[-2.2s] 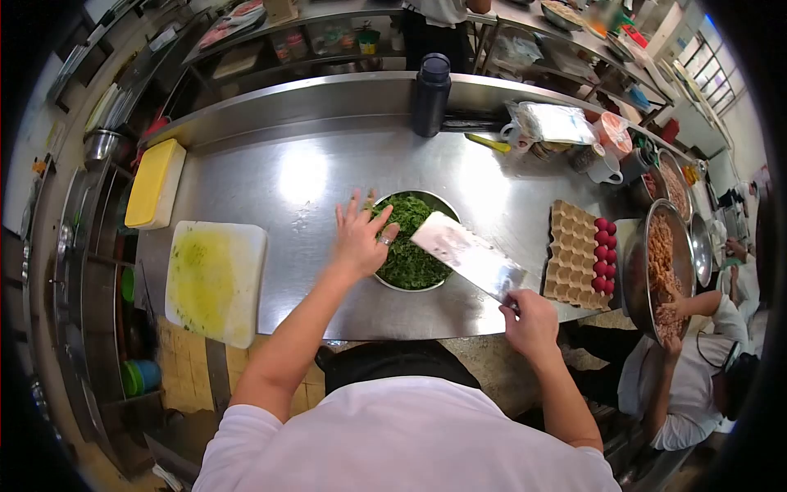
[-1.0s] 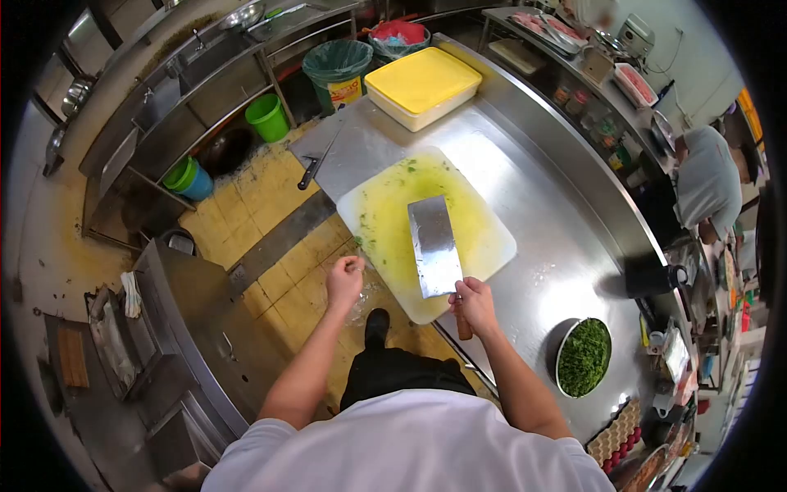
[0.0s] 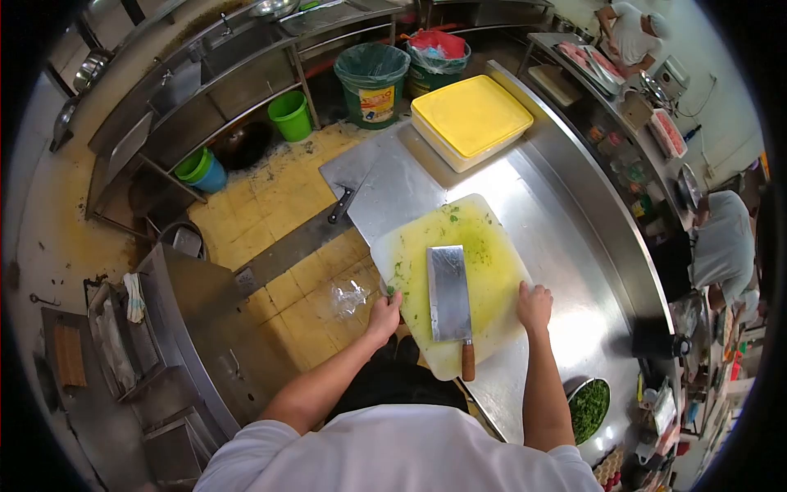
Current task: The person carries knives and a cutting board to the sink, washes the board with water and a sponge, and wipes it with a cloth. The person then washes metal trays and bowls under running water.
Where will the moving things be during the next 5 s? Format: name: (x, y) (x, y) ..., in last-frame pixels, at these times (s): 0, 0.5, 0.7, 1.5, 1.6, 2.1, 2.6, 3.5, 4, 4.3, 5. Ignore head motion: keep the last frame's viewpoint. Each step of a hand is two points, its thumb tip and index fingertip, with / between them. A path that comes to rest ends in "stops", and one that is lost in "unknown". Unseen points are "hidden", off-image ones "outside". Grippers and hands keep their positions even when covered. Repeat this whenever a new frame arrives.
wooden-handled cleaver: (450, 298) (436, 294) (424, 290) (248, 219) (228, 211) (191, 174) (158, 136) (126, 132) (129, 133) (135, 125) (186, 67)
black-handled cleaver: (349, 176) (349, 176) (349, 176) (349, 176) (349, 176) (348, 166) (252, 86) (177, 87) (173, 87) (184, 77) (239, 24)
green-stained white cutting board: (453, 283) (442, 284) (437, 284) (271, 208) (249, 198) (196, 163) (159, 130) (126, 130) (129, 127) (136, 119) (189, 62)
left hand: (398, 290)/(400, 301) (382, 277)/(383, 289) (369, 264)/(369, 280) (217, 240)/(228, 229) (199, 234)/(209, 222) (170, 200)/(179, 189) (146, 160)/(151, 151) (123, 148)/(124, 146) (125, 148)/(127, 148) (129, 143)/(132, 141) (175, 84)/(180, 80)
right hand: (524, 285)/(536, 292) (522, 288)/(525, 301) (517, 290)/(513, 311) (341, 170)/(353, 202) (320, 155)/(334, 181) (332, 209)/(348, 203) (246, 116)/(247, 116) (170, 106)/(171, 105) (166, 106)/(168, 105) (175, 98)/(177, 97) (235, 34)/(237, 34)

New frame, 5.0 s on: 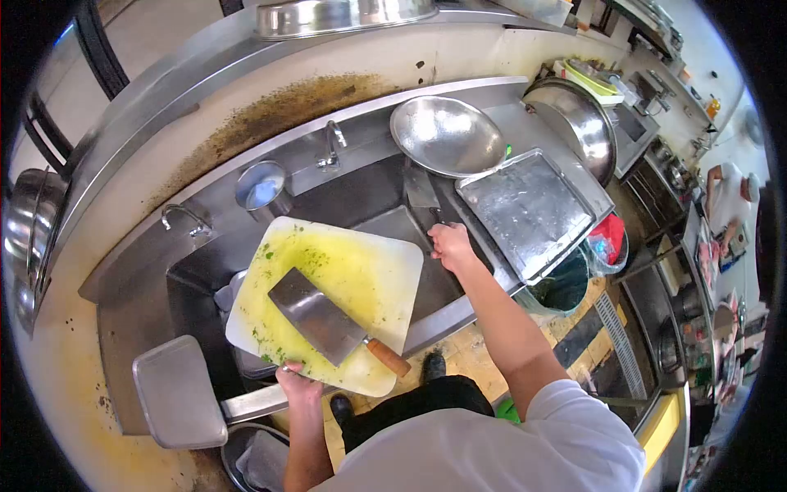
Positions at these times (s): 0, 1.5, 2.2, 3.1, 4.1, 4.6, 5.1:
wooden-handled cleaver: (322, 319) (457, 164) stops
black-handled cleaver: (423, 194) (518, 196) (504, 188) (510, 197) (519, 220) (523, 220) (420, 154)
green-stained white cutting board: (327, 303) (452, 160) stops
shallow steel bowl: (446, 137) (525, 115) stops
curved chrome faucet: (332, 139) (332, 139) (342, 127) (338, 132) (340, 123) stops
left hand: (298, 363)/(298, 337) (432, 187)/(432, 190) (375, 129)/(369, 121) (327, 161)/(326, 162) (384, 114)/(388, 122) (377, 116)/(384, 124) (375, 129)/(370, 135)
right hand: (431, 230)/(436, 232) (529, 231)/(533, 231) (520, 227)/(524, 226) (519, 237)/(524, 237) (526, 261)/(530, 261) (528, 260)/(533, 260) (450, 164)/(459, 176)

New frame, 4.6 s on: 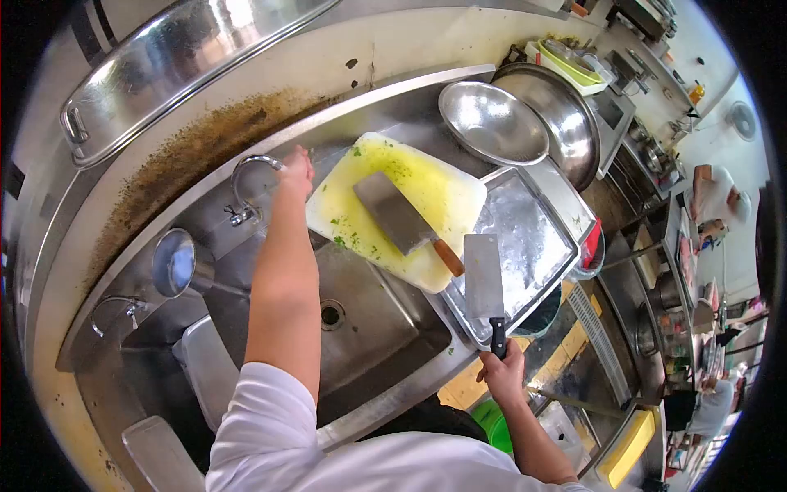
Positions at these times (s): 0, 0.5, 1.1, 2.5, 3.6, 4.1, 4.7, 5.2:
wooden-handled cleaver: (397, 215) (397, 215) (397, 215) (397, 215) (313, 167) (294, 227) (320, 187) (324, 172)
black-handled cleaver: (484, 280) (341, 205) (304, 200) (417, 197) (469, 261) (479, 279) (487, 265) (479, 271)
left hand: (296, 145)/(307, 154) (283, 183)/(280, 189) (304, 183)/(311, 191) (345, 239)/(341, 262) (303, 229)/(291, 229) (288, 274)/(292, 282) (294, 217)/(300, 230) (298, 191)/(294, 198)
right hand: (485, 352)/(492, 349) (382, 239)/(396, 249) (326, 224)/(330, 210) (374, 263)/(391, 258) (433, 327)/(437, 322) (452, 332)/(454, 327) (458, 338)/(463, 339) (453, 346)/(456, 344)

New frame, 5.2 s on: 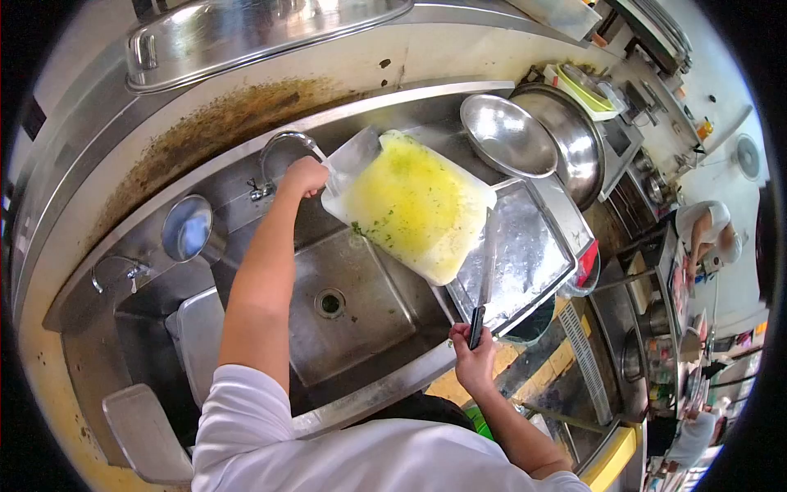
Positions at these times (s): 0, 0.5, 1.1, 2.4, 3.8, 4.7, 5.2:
wooden-handled cleaver: (349, 160) (350, 202) (355, 206) (452, 267) (501, 478) outside outside
black-handled cleaver: (488, 264) (428, 207) (412, 189) (509, 268) outside outside outside
left hand: (324, 175)/(318, 181) (360, 219)/(365, 219) (346, 172)/(348, 178) (263, 224)/(256, 206) (479, 472)/(478, 470) outside outside
right hand: (458, 333)/(461, 332) (393, 279)/(409, 280) (384, 250)/(396, 250) (463, 336)/(478, 338) outside outside outside

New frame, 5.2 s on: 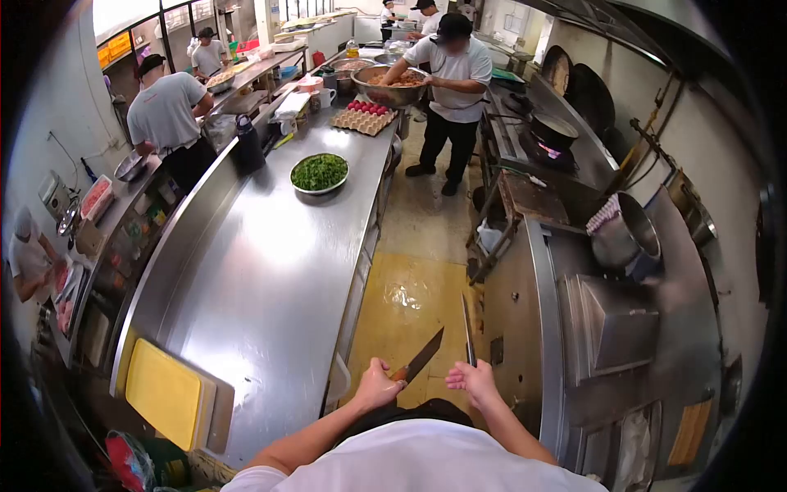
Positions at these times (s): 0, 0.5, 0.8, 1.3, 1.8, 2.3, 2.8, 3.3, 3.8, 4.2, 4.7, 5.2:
wooden-handled cleaver: (423, 355) (413, 210) (371, 134) (279, 108) (272, 110) (272, 114) (274, 110) hidden hidden hidden hidden hidden
black-handled cleaver: (467, 328) (444, 209) (409, 152) (392, 134) (371, 128) (373, 135) (377, 132) (376, 152) (315, 298) outside outside outside
left hand: (404, 381)/(384, 370) (405, 261)/(385, 260) (367, 182)/(350, 189) (279, 126)/(275, 131) (266, 123)/(260, 131) (260, 125)/(261, 131) (274, 129)/(272, 132) (321, 243)/(321, 245) (383, 360)/(379, 359) outside outside outside
right hand: (459, 363)/(459, 366) (439, 237)/(439, 244) (415, 180)/(416, 185) (396, 154)/(398, 157) (375, 146)/(377, 148) (377, 150)/(380, 152) (383, 149)/(385, 152) (394, 180)/(397, 182) (376, 307)/(374, 303) outside/(361, 489) outside outside

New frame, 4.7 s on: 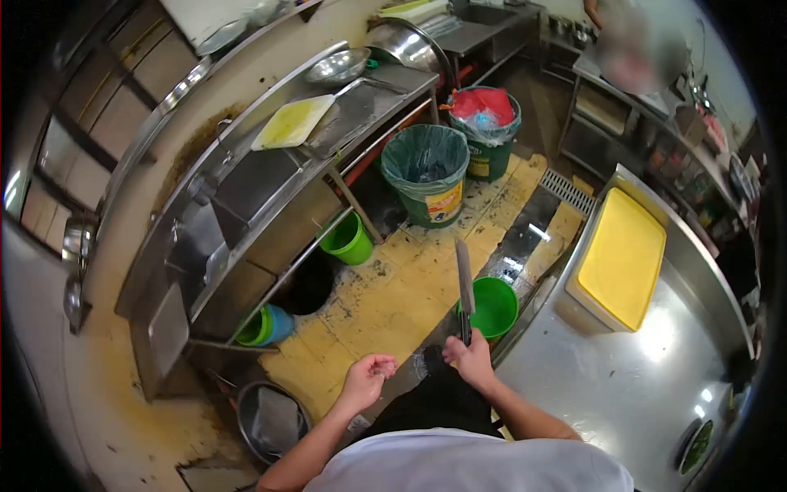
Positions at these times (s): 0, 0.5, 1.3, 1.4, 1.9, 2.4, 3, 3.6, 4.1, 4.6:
black-handled cleaver: (465, 280) (430, 159) (451, 97) (461, 91) (527, 58) (538, 37) (534, 12) outside outside outside
left hand: (390, 368)/(392, 361) (367, 256)/(371, 257) (398, 126)/(398, 122) (407, 135)/(403, 129) (490, 93)/(488, 94) (535, 57)/(535, 58) (532, 41)/(531, 42) (504, 9)/(503, 10) (494, 9)/(492, 10) (494, 3)/(492, 5)
right hand: (450, 338)/(456, 338) (429, 225)/(434, 228) (450, 132)/(452, 138) (462, 124)/(464, 130) (531, 84)/(533, 89) (544, 57)/(548, 61) (546, 31)/(547, 33) outside/(520, 0) outside outside

